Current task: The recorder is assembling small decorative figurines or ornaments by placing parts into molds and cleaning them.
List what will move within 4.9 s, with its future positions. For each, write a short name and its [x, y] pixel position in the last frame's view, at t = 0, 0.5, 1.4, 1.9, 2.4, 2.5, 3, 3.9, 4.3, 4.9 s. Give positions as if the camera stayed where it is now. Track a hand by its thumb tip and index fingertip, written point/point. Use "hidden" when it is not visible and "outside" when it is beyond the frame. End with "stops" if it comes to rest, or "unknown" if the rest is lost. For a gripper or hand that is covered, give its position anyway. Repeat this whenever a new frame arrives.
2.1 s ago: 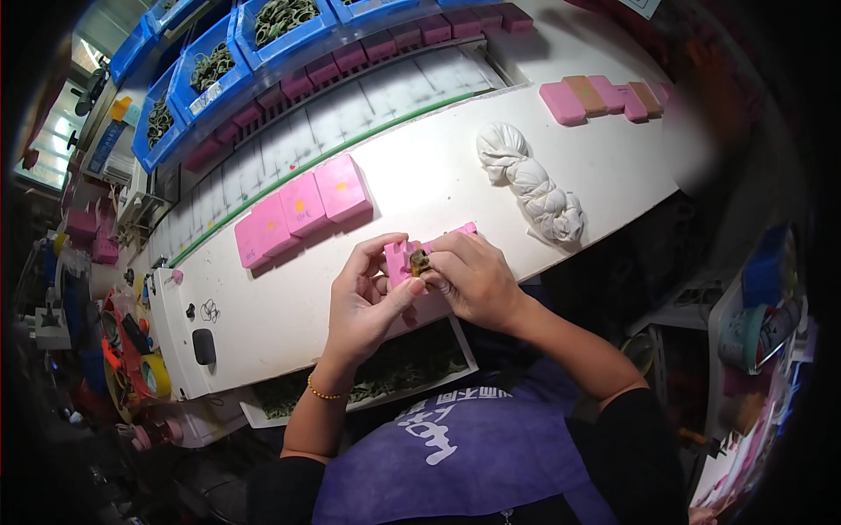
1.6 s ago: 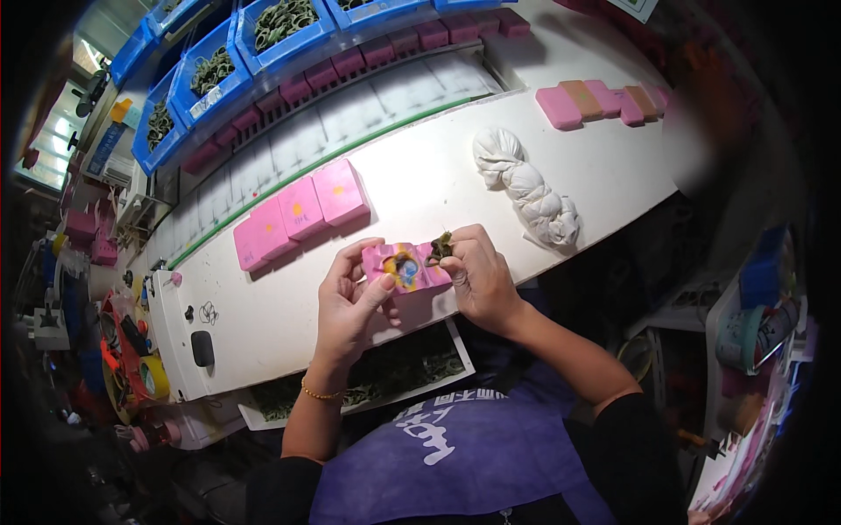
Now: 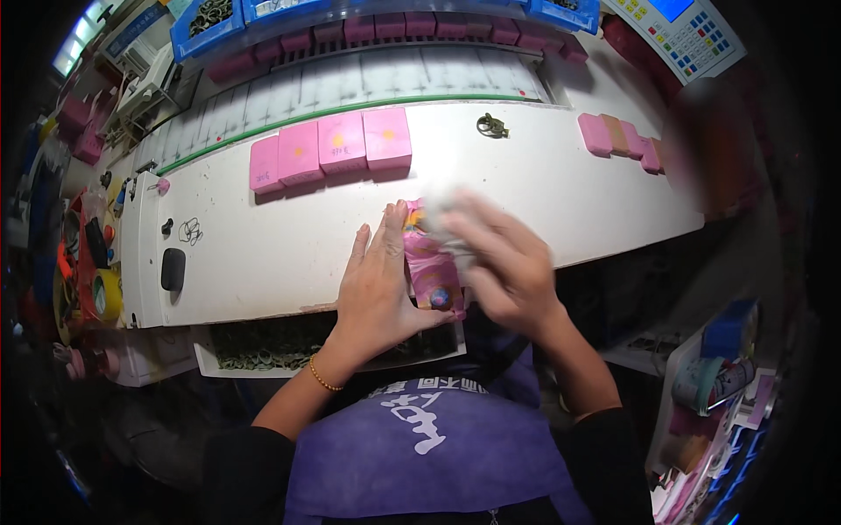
pink rubber mold: [431, 262] [429, 263] [435, 253] [413, 251] [266, 66] [270, 74] [172, 107] stops
dark green wax ring: [491, 126] [491, 126] [491, 126] [491, 126] [487, 123] [484, 123] [420, 209] [411, 247] [432, 255] [429, 269]
knotted white cloth pouch: [449, 226] [489, 181] [532, 185] [583, 173] [585, 165] stops
left hand: [447, 311]/[392, 203] [450, 312]/[392, 201] [414, 283]/[393, 245] [390, 287]/[387, 226] [287, 82]/[256, 67] [290, 81]/[255, 72] [429, 241]/[426, 198] [425, 266]/[428, 237] [420, 276]/[426, 243] [414, 275]/[422, 260]
right hand: [467, 271]/[439, 241] [488, 244]/[469, 198] [465, 266]/[474, 217] [536, 178]/[540, 151] [502, 134]/[502, 120] [502, 134]/[504, 122] [449, 226]/[453, 213] [441, 301]/[438, 288] [445, 274]/[442, 255] [448, 274]/[453, 253]

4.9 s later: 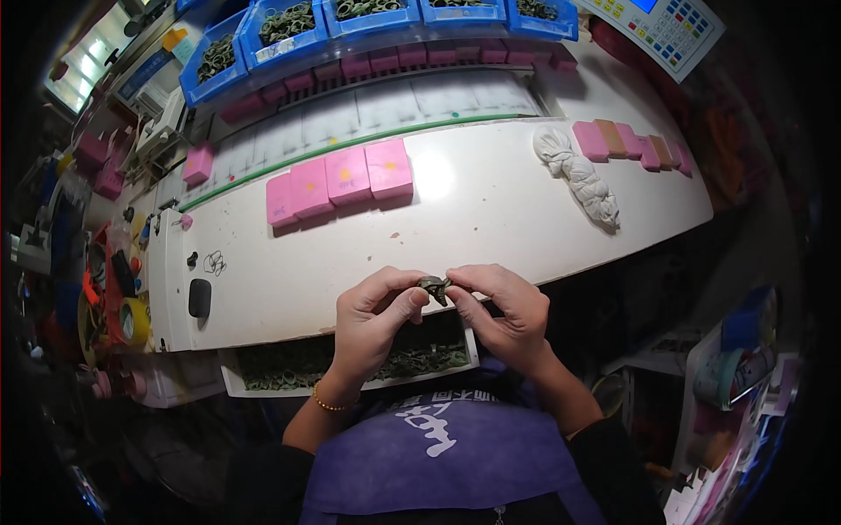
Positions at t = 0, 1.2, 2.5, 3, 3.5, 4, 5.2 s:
dark green wax ring: [435, 287] [445, 280] [441, 274] [421, 269] [435, 272] [420, 235] hidden
left hand: [421, 294]/[428, 279] [432, 295]/[436, 282] [429, 293]/[435, 278] [397, 267]/[423, 268] [410, 266]/[423, 267] [396, 235]/[406, 228] [392, 157]/[377, 103]
right hand: [452, 291]/[455, 271] [464, 276]/[458, 263] [490, 272]/[480, 258] [463, 264]/[442, 262] [452, 261]/[446, 269] [471, 238]/[465, 239] [480, 216]/[466, 207]

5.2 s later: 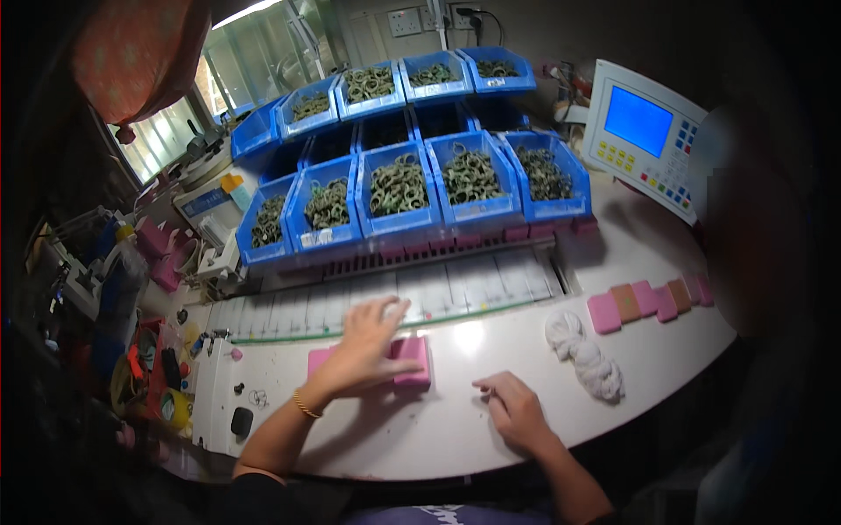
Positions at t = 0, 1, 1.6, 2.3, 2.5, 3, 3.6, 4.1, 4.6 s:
pink rubber mold: [411, 360] [434, 439] [432, 444] [416, 454] [431, 452] stops
white drawer of green pieces: hidden hidden hidden hidden [372, 480] [363, 491] [358, 497] stops
left hand: [416, 345]/[405, 296] [445, 448]/[430, 412] [450, 448]/[433, 416] [434, 467]/[410, 446] [419, 495]/[414, 487] [422, 512]/[422, 510] [454, 466]/[438, 435] stops
right hand: [490, 397]/[478, 390] [442, 459]/[447, 422] [442, 460]/[450, 427] [439, 467]/[448, 433] [447, 452]/[448, 415] [450, 441]/[433, 422] [445, 430]/[430, 428] [463, 457]/[456, 413] [457, 439]/[446, 419]

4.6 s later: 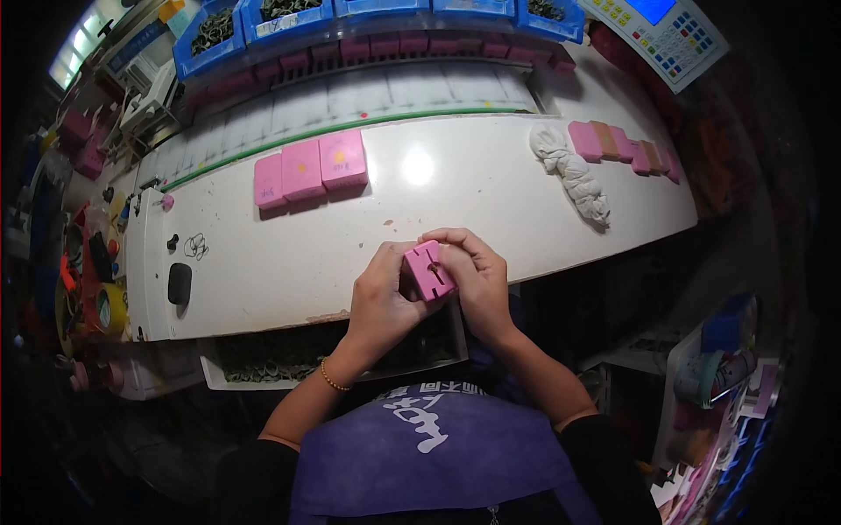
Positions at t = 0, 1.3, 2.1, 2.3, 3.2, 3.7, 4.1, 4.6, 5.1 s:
dark green wax ring: hidden hidden hidden hidden [430, 273] [431, 274] [431, 274] [419, 271] [459, 265]
left hand: [447, 289]/[422, 251] [436, 289]/[421, 249] [444, 293]/[419, 255] [445, 293]/[417, 259] [431, 295]/[414, 256] [434, 295]/[414, 253] [437, 292]/[414, 249] [418, 289]/[399, 240] [445, 281]/[431, 228]
right hand: [444, 256]/[428, 231] [444, 281]/[457, 231] [426, 222]/[407, 221] [427, 221]/[408, 222] [452, 253]/[437, 218] [461, 251]/[441, 220] [462, 253]/[460, 214] [458, 235]/[442, 243] [441, 292]/[446, 234]

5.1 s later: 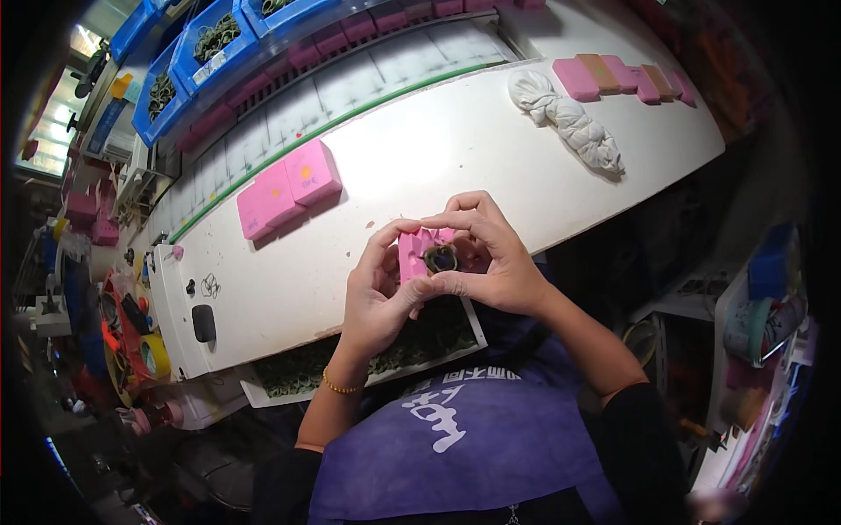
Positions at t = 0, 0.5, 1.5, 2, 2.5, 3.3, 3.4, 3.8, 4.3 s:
pink rubber mold: [426, 256] [425, 255] [428, 259] [418, 265] [388, 263] [388, 251] stops
dark green wax ring: [440, 259] [441, 261] [441, 256] [427, 206] stops
knotted white cloth pouch: [566, 121] [566, 121] [566, 121] [566, 121] [566, 121] [566, 121] [566, 121] [500, 100] [370, 221]
left hand: [432, 277]/[411, 222] [441, 277]/[413, 225] [422, 257]/[417, 223] [397, 271]/[383, 234] [335, 263]/[326, 244] [433, 311]/[345, 211] [430, 316]/[345, 212] [434, 317]/[334, 207] [431, 313]/[322, 208]
right hand: [432, 289]/[424, 226] [437, 281]/[427, 253] [439, 267]/[447, 256] [440, 210]/[443, 182] [452, 243]/[439, 218] [453, 290]/[431, 271] [500, 214]/[485, 183] [534, 146]/[494, 100] [417, 232]/[361, 213]

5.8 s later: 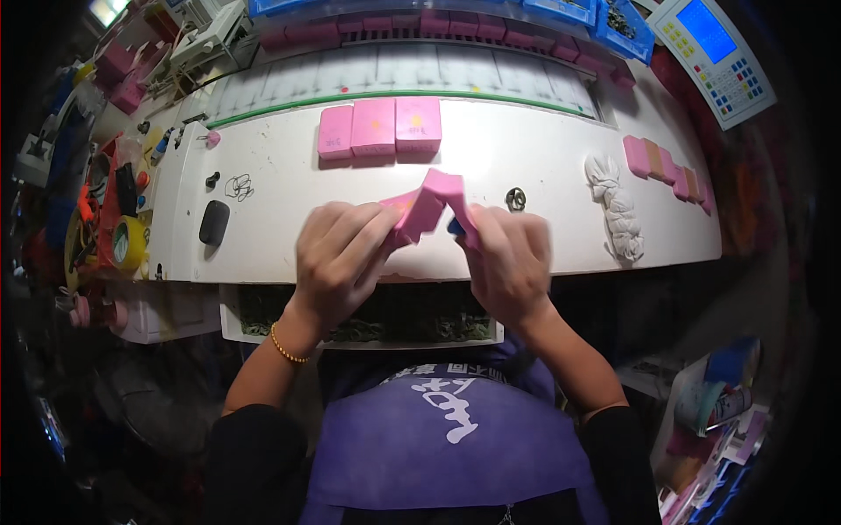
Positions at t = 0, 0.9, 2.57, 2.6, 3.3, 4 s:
pink rubber mold: [428, 207] [440, 249] [477, 268] [477, 266] [473, 259] [445, 252]
left hand: [389, 235]/[400, 207] [406, 207]/[399, 232] [472, 222]/[462, 257] [472, 225]/[460, 258] [470, 228]/[452, 262] [437, 217]/[426, 245]
right hand: [463, 234]/[465, 201] [469, 257]/[464, 240] [510, 274]/[525, 229] [500, 275]/[527, 223] [456, 337]/[475, 282] [478, 286]/[470, 262]

